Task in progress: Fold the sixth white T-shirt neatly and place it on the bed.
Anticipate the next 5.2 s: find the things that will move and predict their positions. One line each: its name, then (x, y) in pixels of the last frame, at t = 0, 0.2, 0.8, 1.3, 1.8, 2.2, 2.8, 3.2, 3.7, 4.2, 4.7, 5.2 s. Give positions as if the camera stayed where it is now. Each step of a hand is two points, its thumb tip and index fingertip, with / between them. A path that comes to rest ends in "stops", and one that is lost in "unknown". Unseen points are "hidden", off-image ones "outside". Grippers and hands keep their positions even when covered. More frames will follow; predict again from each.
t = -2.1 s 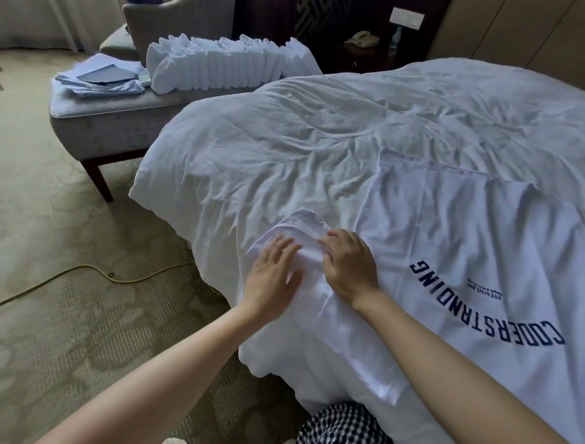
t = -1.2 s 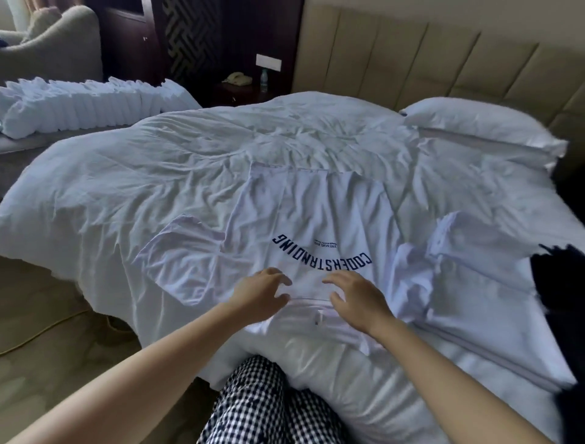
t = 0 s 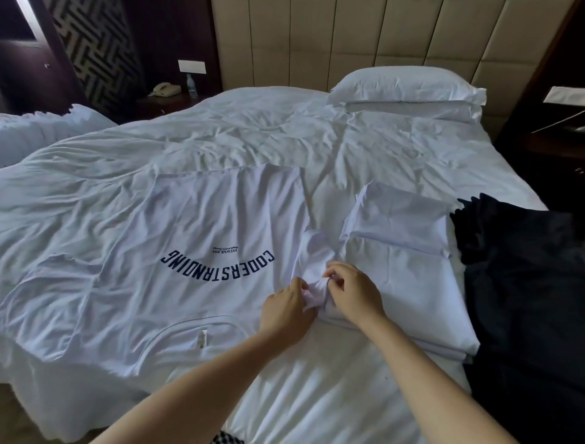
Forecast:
white T-shirt with dark lettering: (206, 261) (206, 261) (198, 261) (180, 260) (168, 263) (164, 264) (148, 278) (146, 278) (146, 277) (142, 305) (156, 313) (185, 279)
left hand: (313, 304)/(305, 286) (290, 277)/(300, 272) (258, 264)/(250, 270) (167, 272)/(168, 292) (51, 333)/(59, 356) (60, 338)/(55, 354) (92, 368)/(76, 332) (89, 369)/(107, 337) (84, 354)/(106, 341) (94, 382)/(120, 365) (137, 281)/(150, 268) (178, 241)/(181, 230)
right hand: (332, 281)/(325, 275) (322, 263)/(318, 265) (334, 263)/(325, 264) (164, 201)/(141, 193) (7, 289)/outside (30, 302)/outside (145, 349)/(146, 337) (166, 368)/(151, 338) (194, 341)/(180, 342) (162, 402)/(172, 395) (195, 258)/(191, 245) (221, 220)/(216, 210)

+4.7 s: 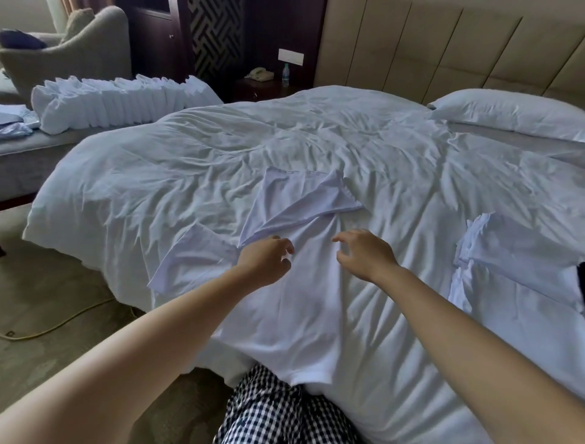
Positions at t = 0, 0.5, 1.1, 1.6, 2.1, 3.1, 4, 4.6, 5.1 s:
white T-shirt with dark lettering: (294, 288) (297, 262) (292, 245) (283, 235) (288, 247) (286, 266) (284, 269) (294, 274) (295, 274)
left hand: (285, 256)/(293, 246) (300, 226)/(302, 216) (284, 199)/(286, 197) (255, 210)/(262, 202) (260, 207)/(265, 208) (185, 274)/(183, 256) (187, 254)/(174, 263) (281, 262)/(275, 273) (277, 271)/(282, 272)
right hand: (340, 248)/(332, 235) (337, 216)/(331, 205) (328, 170)/(324, 170) (269, 173)/(265, 166) (272, 195)/(272, 186) (223, 306)/(216, 277) (226, 309)/(216, 277) (318, 342)/(302, 327) (328, 320)/(322, 312)

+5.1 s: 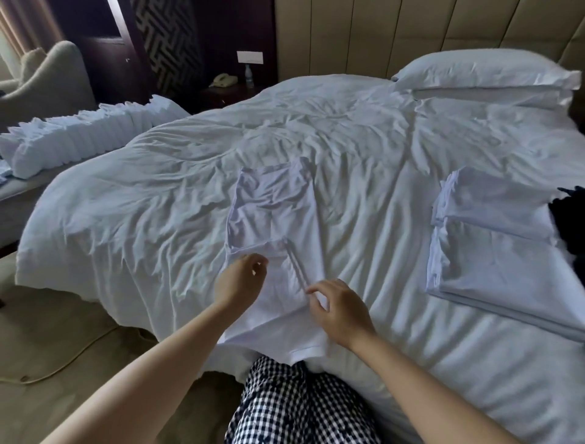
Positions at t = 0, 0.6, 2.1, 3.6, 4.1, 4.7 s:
white T-shirt with dark lettering: (277, 261) (270, 260) (270, 268) (283, 243) (282, 246) (279, 242)
left hand: (259, 261)/(265, 261) (248, 295)/(244, 271) (219, 345)/(222, 324) (246, 215)/(241, 221) (245, 231)/(228, 218) (261, 303)/(255, 278)
right hand: (313, 296)/(307, 290) (284, 287)/(281, 263) (329, 328)/(310, 324) (319, 209)/(319, 216) (316, 231)/(325, 210) (324, 298)/(313, 273)

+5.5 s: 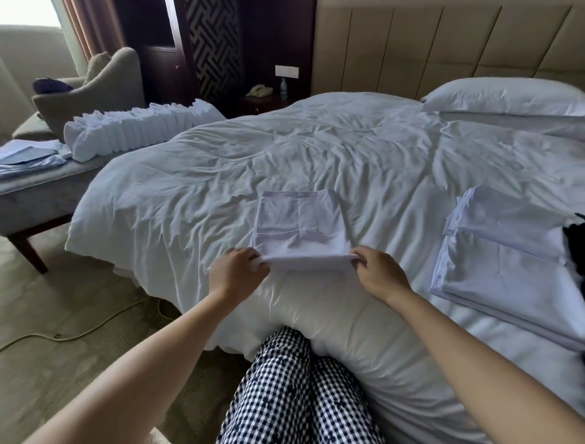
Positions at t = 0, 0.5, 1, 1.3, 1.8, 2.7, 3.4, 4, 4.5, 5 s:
white T-shirt with dark lettering: (302, 233) (314, 264) (307, 252) (306, 258) (305, 260) (304, 253) (384, 239) (519, 261) (500, 276) (499, 275)
stack of folded white T-shirts: (507, 282) (507, 282) (507, 282) (507, 282) (507, 282) (507, 282) (507, 282) (507, 282) (507, 282) (465, 332)
left hand: (266, 263)/(260, 261) (268, 233)/(261, 235) (266, 210)/(263, 214) (270, 218)/(265, 222) (271, 221)/(268, 224) (269, 249)/(261, 227) (351, 224)/(350, 199) (478, 240)/(476, 216) (460, 261)/(458, 240) (470, 265)/(458, 242)
right hand: (356, 258)/(349, 257) (371, 230)/(373, 234) (344, 206)/(345, 213) (339, 217)/(342, 223) (336, 222)/(342, 223) (339, 252)/(338, 235) (428, 242)/(433, 218) (581, 278)/outside (544, 289)/(558, 277) (539, 294)/(552, 277)

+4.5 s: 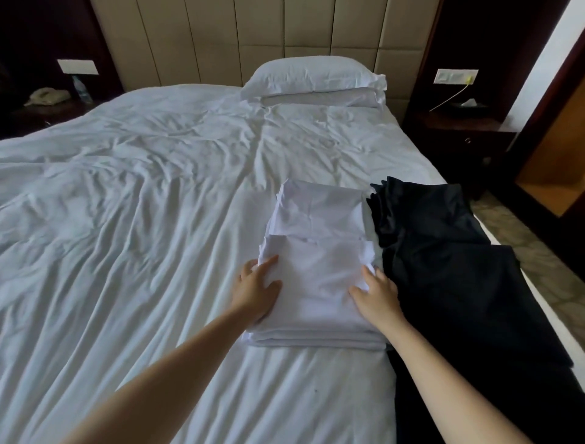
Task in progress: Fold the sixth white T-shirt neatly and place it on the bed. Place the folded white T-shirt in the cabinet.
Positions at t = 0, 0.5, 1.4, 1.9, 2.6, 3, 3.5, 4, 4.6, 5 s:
white T-shirt with dark lettering: (317, 284) (313, 287) (161, 353) (161, 361) (155, 355) (136, 351) (18, 204) outside hidden hidden
stack of folded white T-shirts: (317, 339) (312, 343) (150, 442) outside (141, 436) outside outside hidden hidden hidden
left hand: (277, 283)/(273, 256) (278, 293)/(271, 261) (94, 375)/(105, 322) (99, 380)/(100, 335) (94, 381)/(101, 332) (66, 370)/(81, 316) outside (349, 20)/outside unknown
right hand: (353, 285)/(363, 263) (349, 295)/(358, 266) (214, 353)/(230, 308) (213, 358)/(227, 315) (197, 362)/(212, 315) (193, 365)/(212, 312) (138, 254)/(220, 174) unknown

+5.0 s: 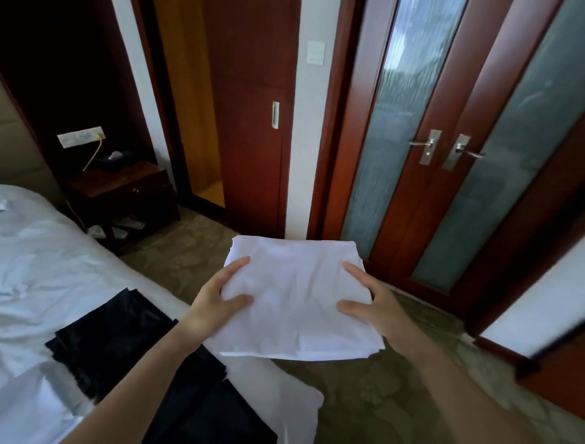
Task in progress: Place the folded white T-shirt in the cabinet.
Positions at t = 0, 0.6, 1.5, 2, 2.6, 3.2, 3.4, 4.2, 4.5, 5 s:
white T-shirt with dark lettering: (296, 298) (368, 239) (271, 168) (217, 144) (173, 123) (169, 110) (180, 111) (217, 160) (221, 171) (223, 175)
stack of folded white T-shirts: (300, 355) (379, 277) (282, 187) (229, 159) (184, 134) (171, 119) (180, 120) (213, 167) (217, 179) (219, 182)
left hand: (252, 292)/(249, 256) (337, 239)/(332, 214) (251, 172)/(241, 158) (201, 147)/(192, 136) (160, 125)/(151, 117) (156, 108)/(154, 102) (168, 109)/(167, 103) (208, 158)/(210, 153) (213, 167)/(215, 164) (217, 170)/(219, 168)
right hand: (336, 303)/(342, 263) (395, 237)/(393, 214) (288, 165)/(283, 152) (232, 141)/(227, 130) (186, 121)/(181, 115) (180, 111)/(181, 105) (191, 113)/(192, 108) (222, 163)/(227, 158) (226, 176)/(231, 171) (226, 179)/(233, 177)

